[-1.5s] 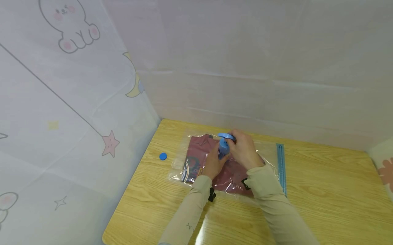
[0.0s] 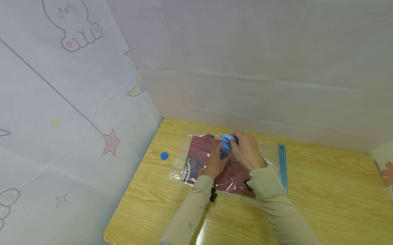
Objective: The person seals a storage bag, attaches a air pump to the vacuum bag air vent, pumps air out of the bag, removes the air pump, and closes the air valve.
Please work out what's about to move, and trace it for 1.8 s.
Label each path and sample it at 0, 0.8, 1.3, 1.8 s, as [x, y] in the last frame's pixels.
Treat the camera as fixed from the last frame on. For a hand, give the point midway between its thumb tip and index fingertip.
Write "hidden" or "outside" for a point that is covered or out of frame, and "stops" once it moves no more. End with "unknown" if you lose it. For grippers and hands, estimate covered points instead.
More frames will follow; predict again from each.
right hand: [234, 138] [241, 120] [241, 117] [240, 116]

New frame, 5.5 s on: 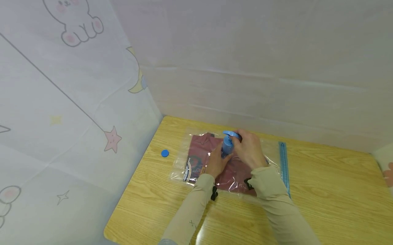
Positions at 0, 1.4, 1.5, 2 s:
right hand: [237, 135] [249, 114] stops

